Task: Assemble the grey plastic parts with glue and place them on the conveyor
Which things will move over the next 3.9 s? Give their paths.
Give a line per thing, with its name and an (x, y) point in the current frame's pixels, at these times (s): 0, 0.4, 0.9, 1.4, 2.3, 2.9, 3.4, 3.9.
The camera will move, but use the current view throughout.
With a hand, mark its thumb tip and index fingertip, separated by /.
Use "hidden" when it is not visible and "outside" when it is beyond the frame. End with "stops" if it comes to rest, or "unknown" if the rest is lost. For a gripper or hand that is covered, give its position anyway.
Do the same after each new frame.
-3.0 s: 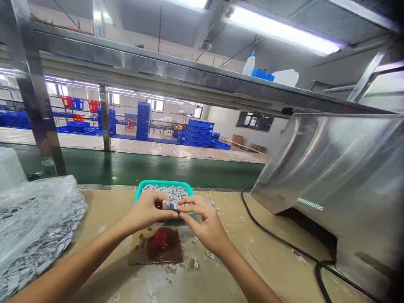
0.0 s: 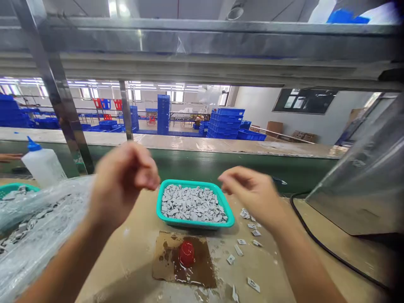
navy and grey plastic assembly: (280, 181) (280, 181) (280, 181) (280, 181) (280, 181) (280, 181) (232, 180) (245, 160)
small grey plastic piece: hidden hidden hidden (207, 198) (203, 200) (244, 206) (240, 228) (236, 248)
left hand: (145, 158)/(157, 164) (179, 202)/(184, 197) (199, 193)/(203, 186) (206, 198)/(214, 194) (206, 200)/(199, 199) (244, 184)/(240, 178) (232, 184)/(229, 178) (231, 162)/(233, 162)
right hand: (226, 183)/(221, 186) (210, 205)/(203, 205) (217, 199)/(217, 200) (207, 200)/(213, 195) (206, 204)/(205, 205) (254, 214)/(251, 214) unknown

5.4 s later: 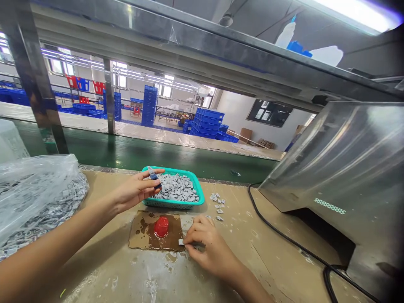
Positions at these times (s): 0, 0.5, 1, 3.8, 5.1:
navy and grey plastic assembly: (154, 178) (161, 182) (171, 190) hidden (108, 152)
navy and grey plastic assembly: (236, 173) (236, 173) (236, 173) (236, 173) (171, 199)
small grey plastic piece: (181, 242) (182, 243) (186, 228) hidden hidden
small grey plastic piece: hidden hidden hidden (189, 195) (180, 209)
left hand: (159, 181)/(164, 171) (160, 187)/(162, 181) (173, 195)/(174, 188) (171, 160)/(170, 156) (185, 217)/(174, 212)
right hand: (188, 242)/(183, 248) (189, 243)/(185, 252) (193, 232)/(187, 236) (195, 199)/(189, 199) (190, 218)/(180, 216)

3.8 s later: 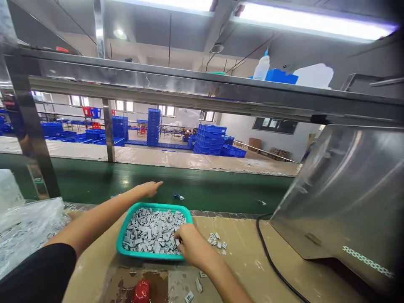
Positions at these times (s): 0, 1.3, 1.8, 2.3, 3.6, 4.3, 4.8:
navy and grey plastic assembly: (179, 197) (137, 272) (134, 252) (126, 224) (138, 241) (143, 267) (136, 246)
small grey plastic piece: (177, 242) (141, 291) (156, 293) outside outside (154, 265) hidden
left hand: (162, 194)/(163, 188) outside/(136, 293) (146, 270)/(133, 267) (136, 228)/(140, 225) (140, 258)/(153, 236) (146, 275)/(139, 264) (144, 239)/(144, 245)
right hand: (184, 247)/(177, 248) outside (166, 302)/outside outside outside (159, 273)/(155, 269) (149, 266)/(141, 243)

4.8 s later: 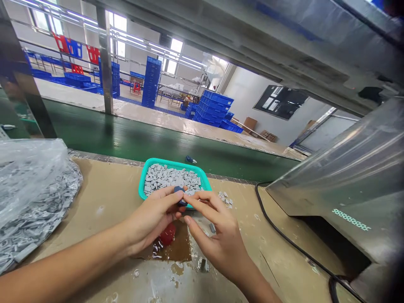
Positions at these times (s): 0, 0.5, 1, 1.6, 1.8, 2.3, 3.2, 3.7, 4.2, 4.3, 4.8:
navy and grey plastic assembly: (181, 196) (144, 148) (128, 147) (128, 147) (128, 147) (128, 147) (128, 147) (128, 147) (128, 147) (128, 147) hidden
navy and grey plastic assembly: (191, 160) (191, 160) (191, 160) (167, 150) (171, 181) (170, 190) (149, 168) (161, 177) (166, 178) (169, 181) (175, 199)
small grey plastic piece: hidden hidden hidden (202, 185) (185, 189) (183, 203) (186, 255) (186, 254) (188, 253) (188, 256) (205, 216)
left hand: (187, 191)/(187, 196) (148, 147)/(150, 153) (168, 150)/(167, 145) (173, 153)/(174, 151) (185, 185)/(182, 188) (188, 202)/(186, 193) (157, 177)/(163, 166) (167, 180)/(171, 175) (171, 184)/(177, 177) (173, 188)/(180, 179) (185, 212)/(181, 200)
right hand: (192, 214)/(184, 194) (200, 194)/(190, 192) (202, 200)/(198, 202) (203, 190)/(198, 187) (188, 190)/(186, 190) (192, 209)/(181, 210) (194, 256)/(189, 261) (195, 255)/(189, 260) (196, 258)/(190, 259) (197, 257)/(190, 259) (213, 224)/(206, 223)

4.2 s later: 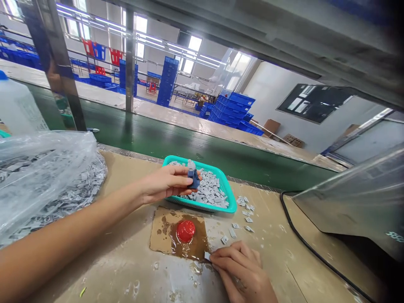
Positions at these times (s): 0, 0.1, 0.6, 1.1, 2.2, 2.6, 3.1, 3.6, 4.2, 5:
navy and grey plastic assembly: (193, 175) (198, 178) (209, 198) (215, 199) (187, 133) (144, 123) stops
small grey plastic piece: (207, 256) (208, 258) (233, 219) (212, 203) hidden hidden hidden hidden hidden hidden
left hand: (195, 182)/(201, 176) (198, 186)/(204, 178) (210, 212)/(204, 199) (219, 215)/(201, 204) (164, 138)/(165, 135) (156, 156)/(154, 145) (154, 157)/(156, 148) (200, 175)/(208, 175) (197, 179)/(206, 178) (197, 179)/(205, 177)
right hand: (216, 262)/(210, 262) (217, 261)/(210, 262) (242, 229)/(235, 227) (220, 209)/(210, 209) (214, 194)/(204, 185) (218, 195)/(204, 182) (215, 193)/(205, 187) (219, 186)/(211, 184) (232, 191)/(226, 188) (224, 190)/(219, 182)

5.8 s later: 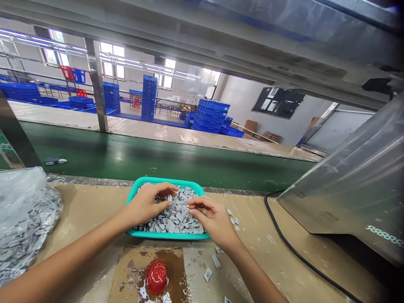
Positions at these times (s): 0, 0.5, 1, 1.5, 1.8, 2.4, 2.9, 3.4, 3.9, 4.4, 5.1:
small grey plastic piece: (170, 198) (172, 200) (171, 200) hidden hidden hidden hidden (198, 217) (198, 215) (194, 216) (194, 211)
left hand: (171, 202)/(178, 192) (171, 203)/(179, 192) (172, 203)/(179, 195) (185, 211)/(198, 205) (192, 218)/(201, 212) (192, 213)/(205, 211) (185, 221)/(201, 217) (187, 223)/(191, 226) (195, 225)/(197, 220) (189, 218)/(194, 226) (186, 218)/(194, 218)
right hand: (190, 208)/(186, 204) (194, 209)/(186, 203) (192, 211)/(187, 200) (191, 211)/(186, 195) (200, 215)/(198, 199) (198, 214)/(196, 201) (195, 215)/(194, 202) (194, 217)/(193, 202) (195, 216)/(193, 202) (191, 217)/(189, 205) (194, 214)/(191, 200)

